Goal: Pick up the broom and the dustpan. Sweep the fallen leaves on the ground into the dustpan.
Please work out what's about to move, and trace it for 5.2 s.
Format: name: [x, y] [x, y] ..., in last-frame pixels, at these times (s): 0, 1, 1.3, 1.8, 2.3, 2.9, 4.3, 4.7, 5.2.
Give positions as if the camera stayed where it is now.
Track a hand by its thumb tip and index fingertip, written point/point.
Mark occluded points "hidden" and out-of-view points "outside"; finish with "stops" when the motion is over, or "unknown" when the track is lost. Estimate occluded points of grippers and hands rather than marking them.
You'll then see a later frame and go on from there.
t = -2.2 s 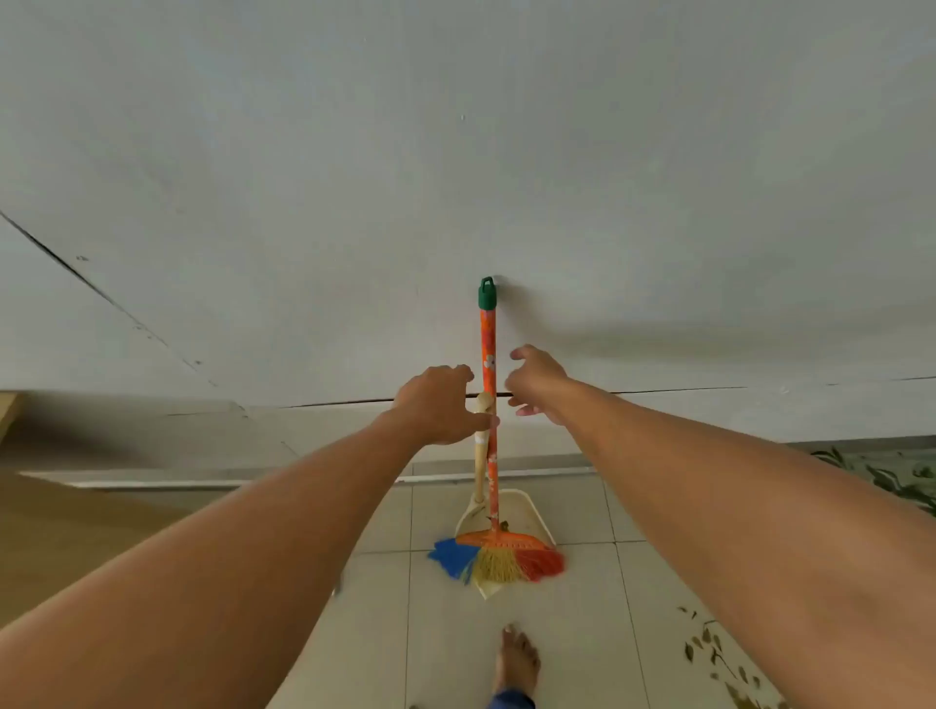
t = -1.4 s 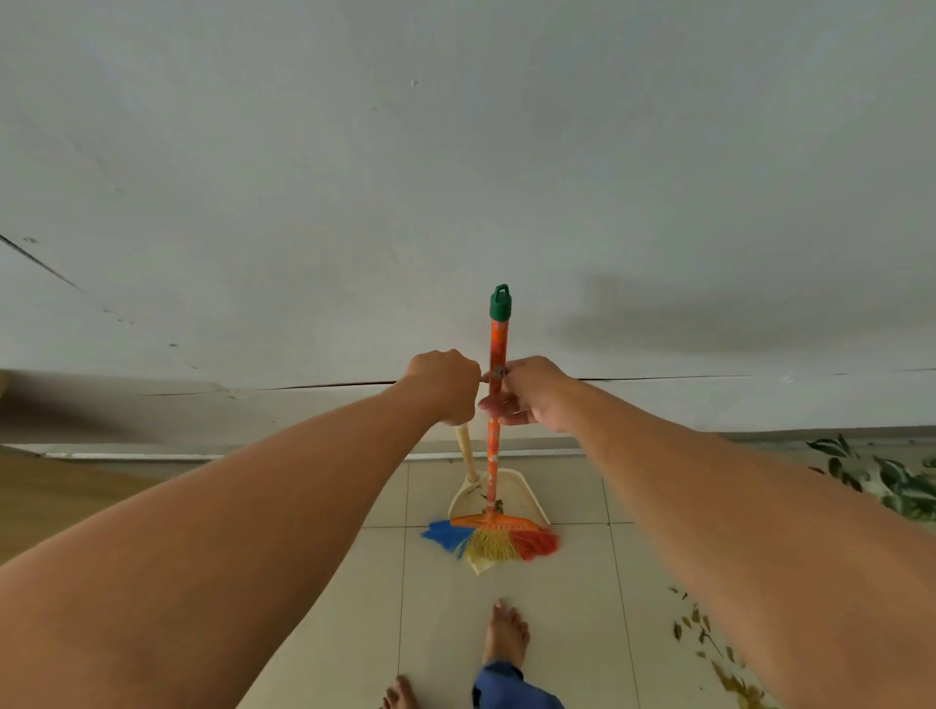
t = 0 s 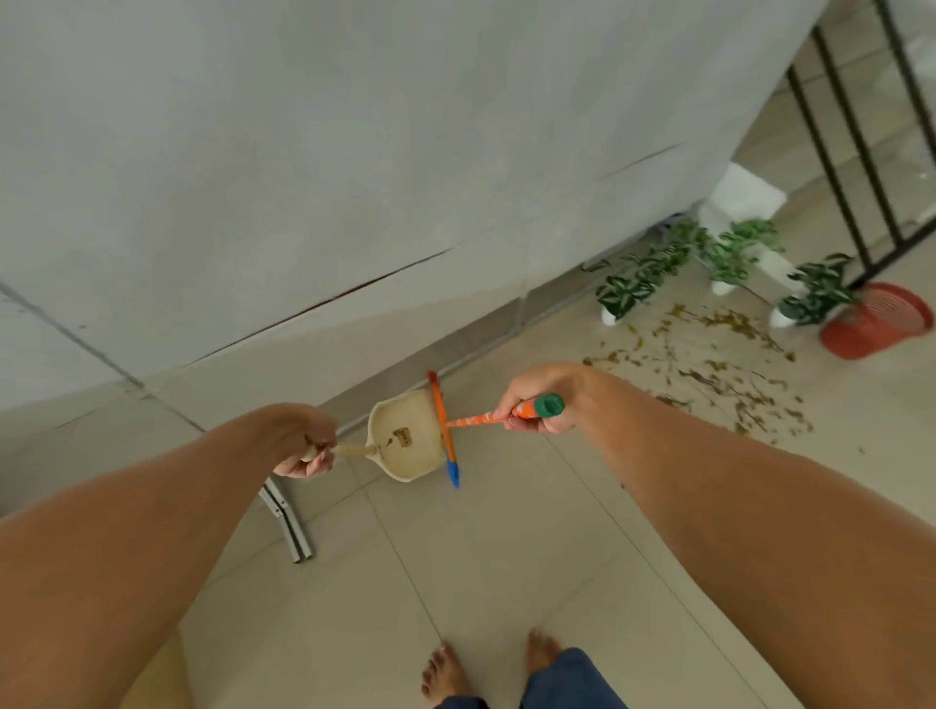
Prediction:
orange broom with multicolored bristles: [471, 421] [780, 498] [758, 464] [739, 392] [793, 363] [809, 336] [875, 361] [853, 327] [885, 296]
cream long-handled dustpan: [399, 439] [672, 463] [644, 423] [657, 414] [695, 391] [736, 375] [797, 372] [803, 352] [822, 328]
dry fallen leaves and twigs: [712, 374] [712, 374] [712, 374] [712, 374] [733, 377] [738, 380] [749, 397] [741, 386] [743, 384]
left hand: [320, 453]/[328, 460] [624, 509]/[632, 503] [619, 473]/[624, 464] [631, 460]/[642, 458] [680, 429]/[681, 425] [707, 406]/[719, 405] [753, 397]/[766, 398] [761, 378]/[772, 380] [789, 351]/[800, 354]
right hand: [503, 421]/[503, 421] [810, 548]/[796, 544] [811, 516]/[795, 513] [782, 430]/[772, 436] [844, 382]/[827, 390] [842, 352]/[820, 360] [927, 390]/[919, 397] [893, 353]/[877, 359] [933, 319]/[914, 324]

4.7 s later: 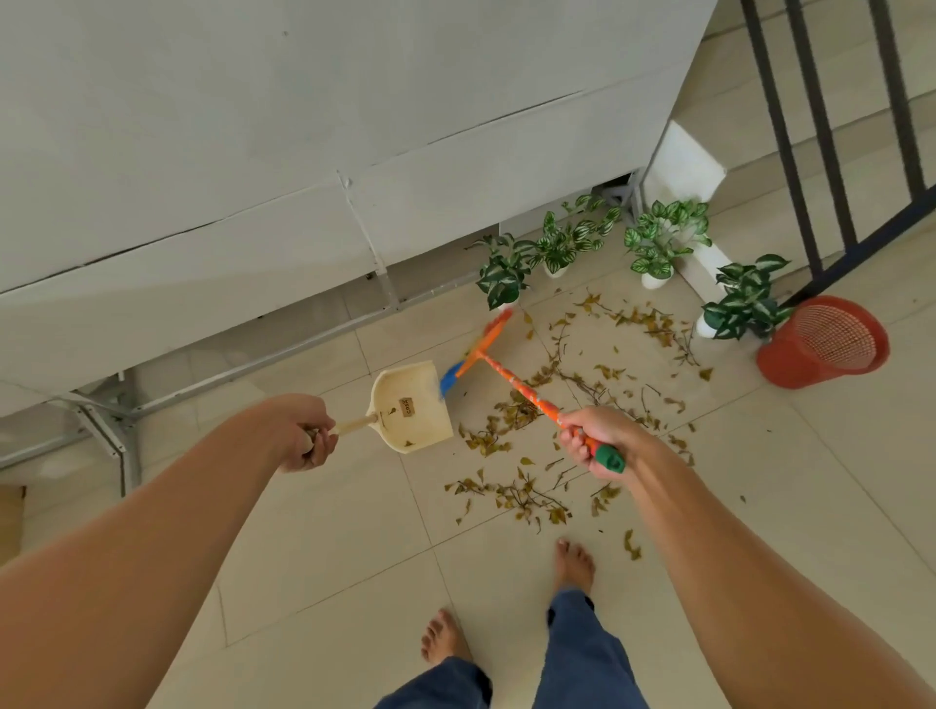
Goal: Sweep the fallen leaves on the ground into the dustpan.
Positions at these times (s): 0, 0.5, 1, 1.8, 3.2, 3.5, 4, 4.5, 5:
orange broom with multicolored bristles: [515, 383] [601, 346] [639, 335] [632, 306] [643, 293] [637, 292] [646, 281] [658, 293] [681, 312]
cream long-handled dustpan: [405, 409] [472, 380] [510, 370] [528, 363] [543, 361] [540, 363] [537, 358] [536, 351] [547, 356]
dry fallen leaves and twigs: [570, 409] [616, 383] [638, 378] [642, 371] [645, 365] [636, 368] [643, 357] [635, 355] [654, 357]
left hand: [329, 434]/[336, 439] [395, 404]/[403, 410] [428, 389]/[436, 399] [445, 382]/[450, 391] [461, 382]/[467, 391] [458, 384]/[465, 393] [455, 375]/[461, 385] [455, 369]/[461, 380] [468, 364]/[474, 374]
right hand: [558, 424]/[550, 427] [656, 384]/[641, 386] [689, 373]/[674, 376] [676, 340]/[661, 345] [690, 325]/[673, 329] [684, 320]/[669, 327] [696, 318]/[678, 323] [703, 326]/[690, 329] [717, 353]/[710, 353]

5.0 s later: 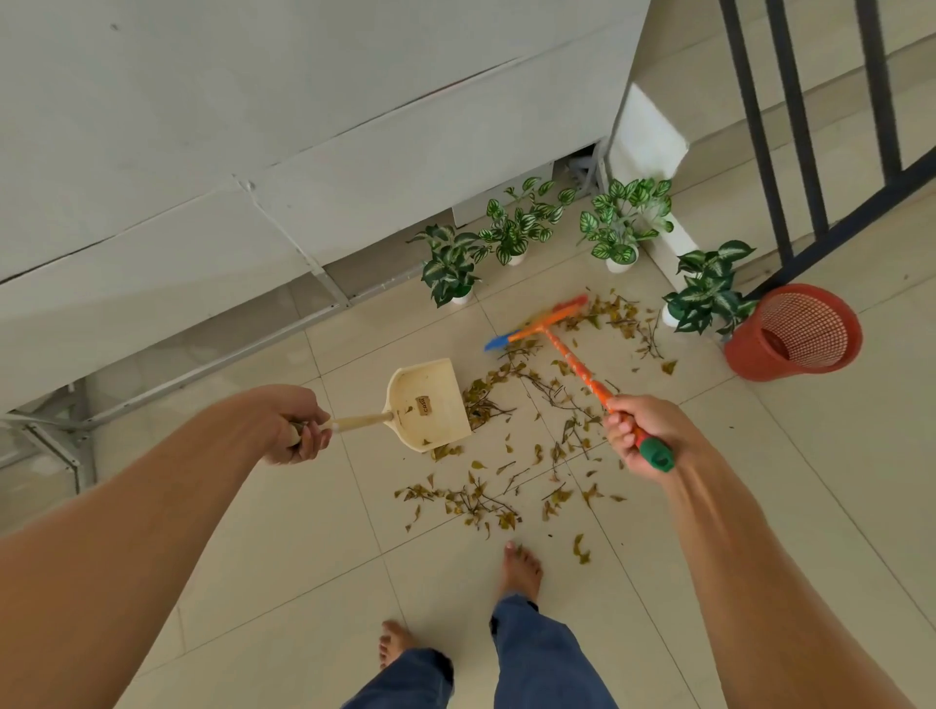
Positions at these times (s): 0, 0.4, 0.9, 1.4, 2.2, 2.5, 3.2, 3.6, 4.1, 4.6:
orange broom with multicolored bristles: [567, 355] [589, 361] [614, 348] [616, 369] [634, 367] [613, 417] [608, 450] [614, 479] [640, 544] [741, 585]
cream long-handled dustpan: [421, 408] [431, 418] [441, 425] [451, 425] [452, 426] [453, 435] [425, 454] [413, 477] [376, 507] [413, 544]
dry fallen leaves and twigs: [537, 408] [548, 421] [554, 423] [559, 428] [562, 432] [557, 443] [538, 465] [529, 487] [492, 541] [530, 528]
left hand: [323, 426]/[331, 437] [323, 434]/[331, 444] [328, 439]/[337, 449] [328, 430]/[335, 443] [326, 432]/[332, 444] [327, 437]/[334, 449] [299, 453]/[305, 467] [287, 466]/[292, 483] [251, 505]/[256, 521] [287, 543]/[292, 564]
right hand: [603, 404]/[597, 403] [613, 402]/[603, 396] [629, 396]/[618, 388] [628, 432]/[620, 421] [640, 411]/[633, 402] [626, 486]/[619, 477] [625, 522]/[621, 521] [622, 534]/[621, 532] [653, 648]/[645, 630] outside/[771, 685]

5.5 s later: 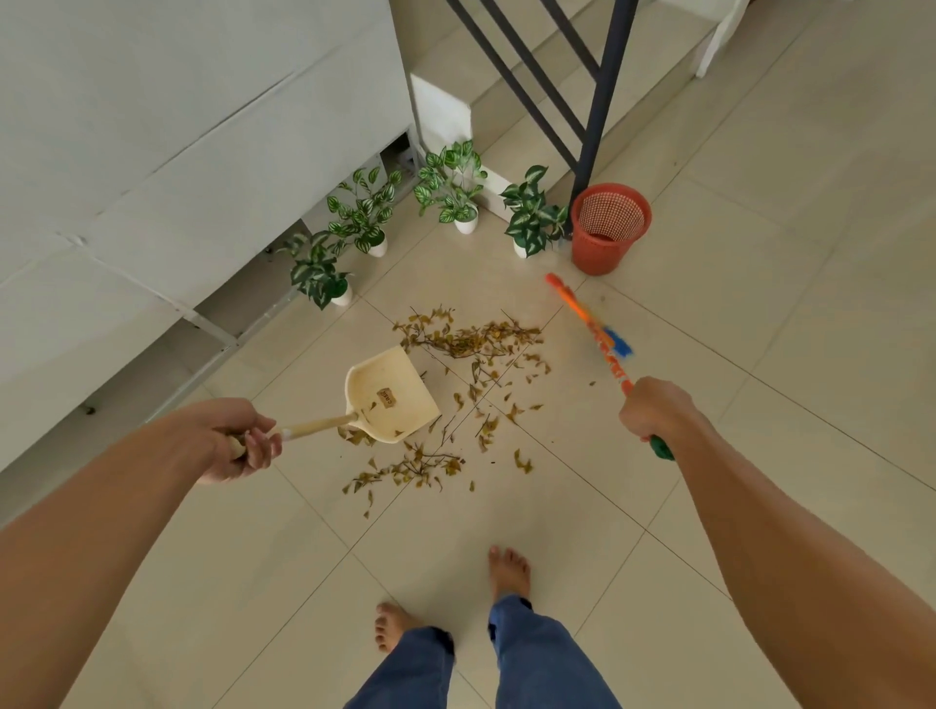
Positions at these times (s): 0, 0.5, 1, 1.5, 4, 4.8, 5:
orange broom with multicolored bristles: [604, 344] [565, 384] [480, 459] [449, 516] [653, 349] [487, 413] [511, 433]
cream long-handled dustpan: [385, 399] [379, 419] [325, 465] [294, 488] [481, 376] [377, 441] [344, 468]
dry fallen leaves and twigs: [458, 380] [444, 402] [399, 432] [374, 453] [478, 423] [435, 410] [412, 421]
left hand: [274, 432]/[285, 444] [276, 452]/[285, 463] [216, 498]/[226, 510] [181, 528]/[191, 538] [394, 424]/[405, 434] [278, 510]/[290, 520] [251, 533]/[260, 543]
right hand: [641, 413]/[640, 421] [617, 485]/[610, 480] [534, 566]/[533, 566] [491, 610]/[485, 615] [701, 402]/[709, 412] [546, 455]/[551, 475] [565, 516]/[559, 527]

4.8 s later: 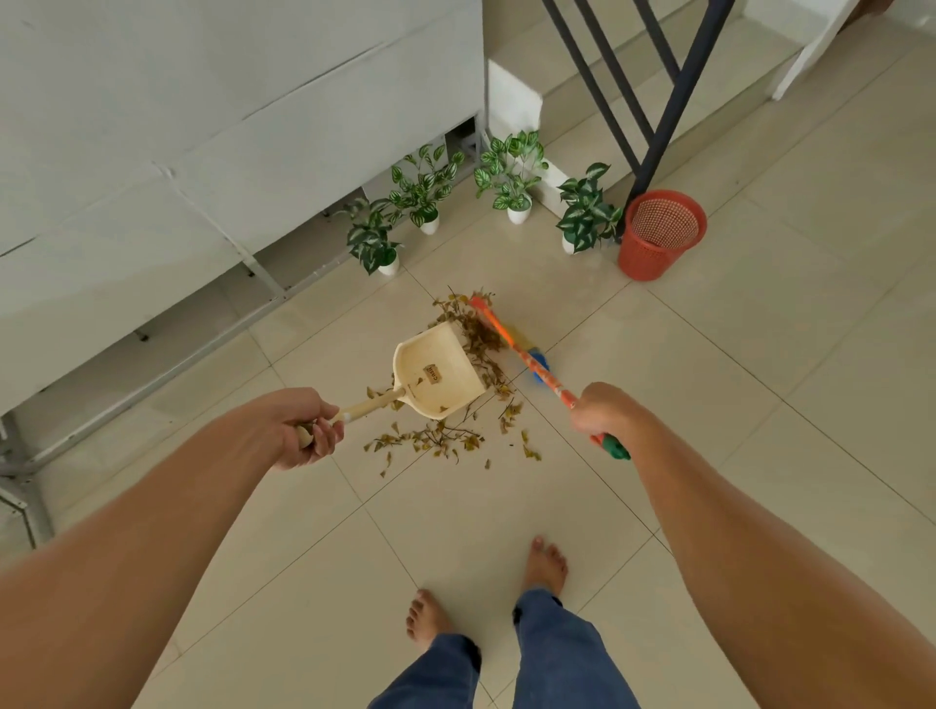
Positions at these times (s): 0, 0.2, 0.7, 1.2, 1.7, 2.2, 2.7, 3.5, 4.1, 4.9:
orange broom with multicolored bristles: [535, 367] [557, 387] [486, 448] [474, 482] [427, 391] [360, 405] [440, 399] [508, 445] [581, 414] [562, 331]
cream long-handled dustpan: [431, 374] [398, 394] [338, 430] [334, 424] [284, 406] [253, 457] [295, 508] [371, 599] [435, 534] [428, 438]
dry fallen leaves and twigs: [480, 365] [457, 372] [426, 380] [435, 383] [424, 371] [424, 371] [453, 359] [481, 387] [499, 352] [504, 317]
left hand: [337, 419]/[346, 430] [308, 437]/[316, 446] [247, 467]/[255, 476] [241, 459]/[250, 468] [207, 458]/[216, 463] [183, 556]/[194, 557] unknown
right hand: [586, 415]/[590, 431] [598, 470]/[591, 478] [539, 537]/[537, 542] [504, 555]/[499, 565] [495, 458]/[491, 459] [432, 419]/[432, 428] [499, 399]/[499, 406] [581, 447]/[573, 448] [664, 423]/[666, 429] [648, 317]/[645, 327]

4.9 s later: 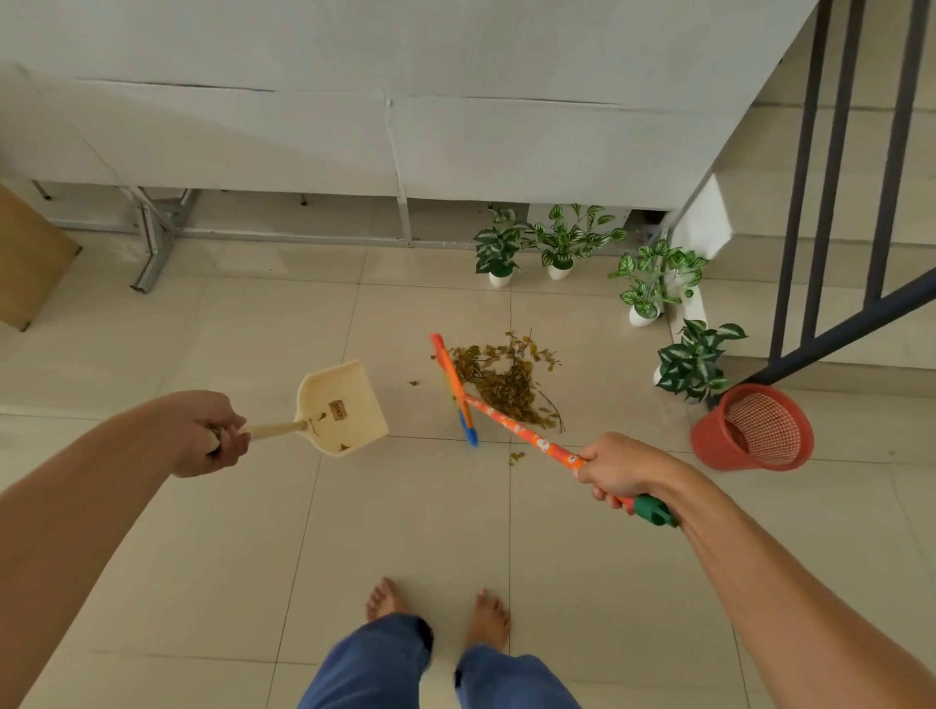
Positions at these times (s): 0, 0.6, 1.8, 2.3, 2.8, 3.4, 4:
orange broom with multicolored bristles: [507, 422] [444, 372] [455, 319] [517, 315] [568, 318] [584, 324] [539, 361]
cream long-handled dustpan: [336, 411] [297, 340] [334, 313] [413, 315] [449, 329] [468, 325] [428, 331]
dry fallen leaves and twigs: [506, 380] [471, 350] [493, 331] [509, 346] [538, 350] stops
left hand: [240, 436]/[246, 441] [252, 350]/[266, 362] [266, 321]/[271, 325] [336, 320]/[339, 326] [374, 327]/[376, 334] [393, 321]/[396, 329] [358, 332]/[362, 337]
right hand: [584, 474]/[580, 480] [490, 415]/[484, 418] [471, 342]/[465, 344] [538, 351]/[529, 346] [596, 359]/[584, 358] [601, 361]/[593, 354] [583, 408]/[573, 419]

